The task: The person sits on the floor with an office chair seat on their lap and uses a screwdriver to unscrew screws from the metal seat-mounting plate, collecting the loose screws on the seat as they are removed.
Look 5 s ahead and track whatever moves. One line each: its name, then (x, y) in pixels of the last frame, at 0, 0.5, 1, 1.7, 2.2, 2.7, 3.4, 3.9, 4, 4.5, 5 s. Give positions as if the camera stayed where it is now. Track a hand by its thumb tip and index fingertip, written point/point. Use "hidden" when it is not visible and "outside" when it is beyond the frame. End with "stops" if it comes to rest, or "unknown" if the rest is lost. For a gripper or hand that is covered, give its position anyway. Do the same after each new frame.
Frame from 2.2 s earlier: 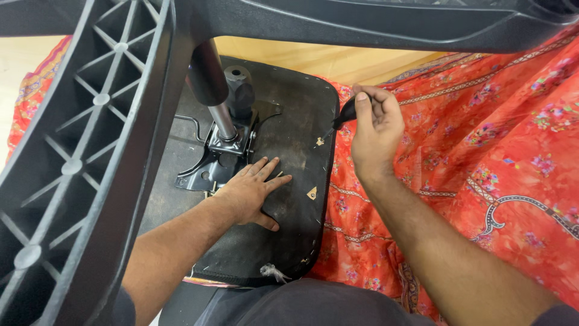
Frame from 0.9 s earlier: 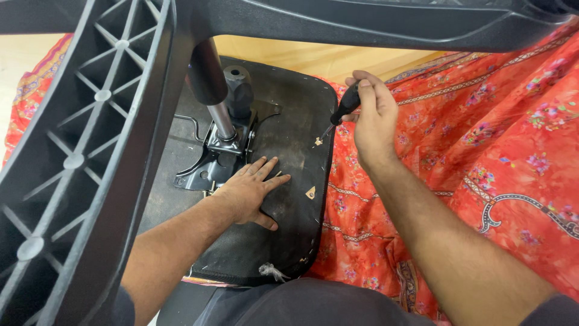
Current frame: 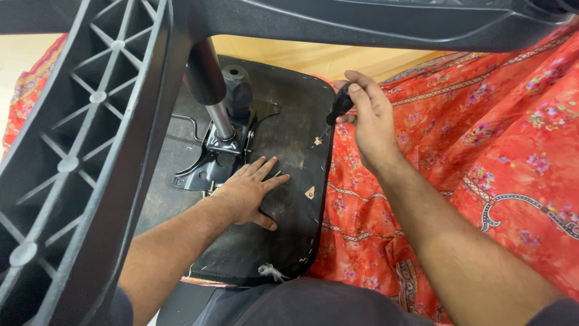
right hand: (356, 88)/(348, 77) (371, 82)/(351, 84) (349, 85)/(344, 84) (370, 89)/(363, 81) (370, 86)/(366, 90) (356, 89)/(359, 74) (366, 91)/(367, 80) (378, 92)/(364, 82) (374, 84)/(361, 85) (370, 86)/(362, 80) (370, 80)/(365, 76)

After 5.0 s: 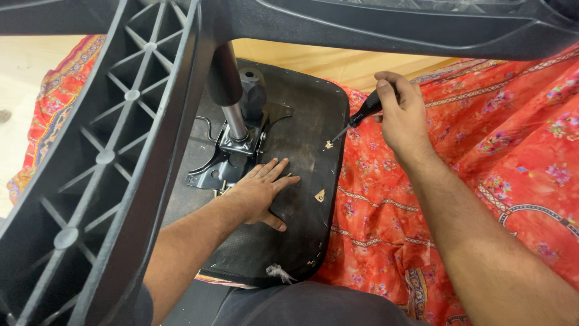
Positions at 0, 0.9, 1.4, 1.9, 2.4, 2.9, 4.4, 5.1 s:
right hand: (383, 83)/(378, 80) (379, 84)/(374, 80) (381, 88)/(373, 79) (373, 86)/(376, 76) (368, 88)/(373, 79) (376, 83)/(380, 72) (370, 90)/(362, 81) (366, 93)/(362, 77)

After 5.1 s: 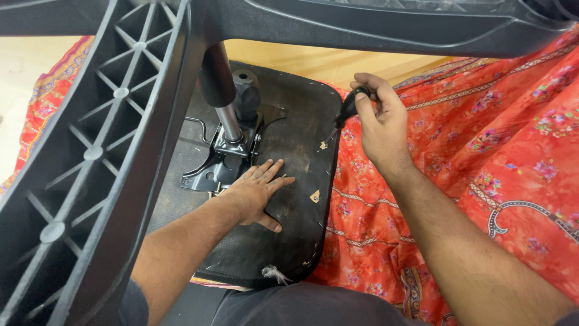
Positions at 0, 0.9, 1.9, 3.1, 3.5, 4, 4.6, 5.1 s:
right hand: (360, 94)/(356, 79) (355, 99)/(354, 89) (366, 102)/(363, 89) (356, 101)/(360, 92) (362, 99)/(365, 86) (359, 101)/(362, 86) (364, 102)/(369, 86) (361, 103)/(365, 91)

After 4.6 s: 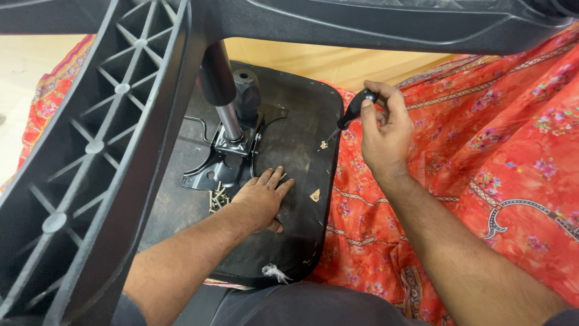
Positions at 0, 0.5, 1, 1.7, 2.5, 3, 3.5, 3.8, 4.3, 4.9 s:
right hand: (365, 101)/(369, 85) (362, 102)/(366, 90) (367, 100)/(375, 88) (363, 101)/(368, 92) (368, 101)/(371, 87) (370, 99)/(377, 89) (367, 97)/(372, 90) (366, 101)/(371, 90) (371, 91)/(368, 84) (369, 92)/(363, 77)

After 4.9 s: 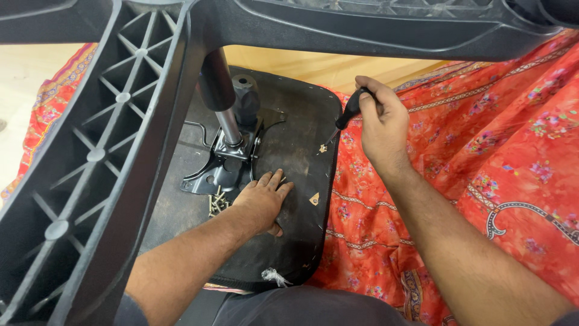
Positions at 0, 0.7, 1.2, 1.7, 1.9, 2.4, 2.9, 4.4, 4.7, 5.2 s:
right hand: (364, 94)/(358, 79) (370, 89)/(359, 79) (361, 90)/(359, 80) (371, 89)/(357, 86) (369, 88)/(357, 86) (366, 91)/(351, 89) (371, 89)/(372, 91) (367, 92)/(355, 93) (363, 86)/(355, 88) (368, 89)/(353, 101)

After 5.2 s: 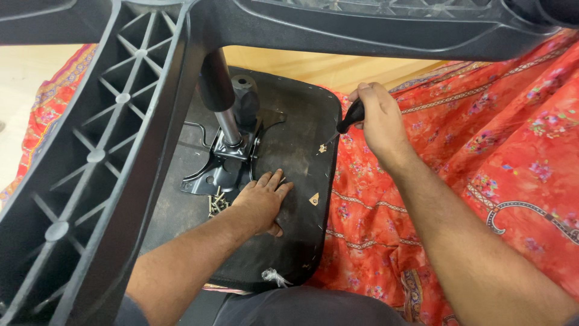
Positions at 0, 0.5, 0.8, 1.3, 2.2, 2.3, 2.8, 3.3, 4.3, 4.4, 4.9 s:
black-handled screwdriver: (349, 119) (349, 114) (349, 112) (349, 113) (354, 112) (353, 112) (349, 115) (354, 114) (267, 139) (267, 141) (231, 145)
right hand: (368, 88)/(352, 100) (362, 88)/(359, 88) (365, 90)/(355, 80) (367, 86)/(362, 75) (364, 82)/(367, 77) (363, 83)/(367, 77) (357, 96)/(357, 85) (354, 106)/(365, 81) (332, 142)/(308, 131) (324, 144)/(302, 134) (299, 150)/(278, 138)

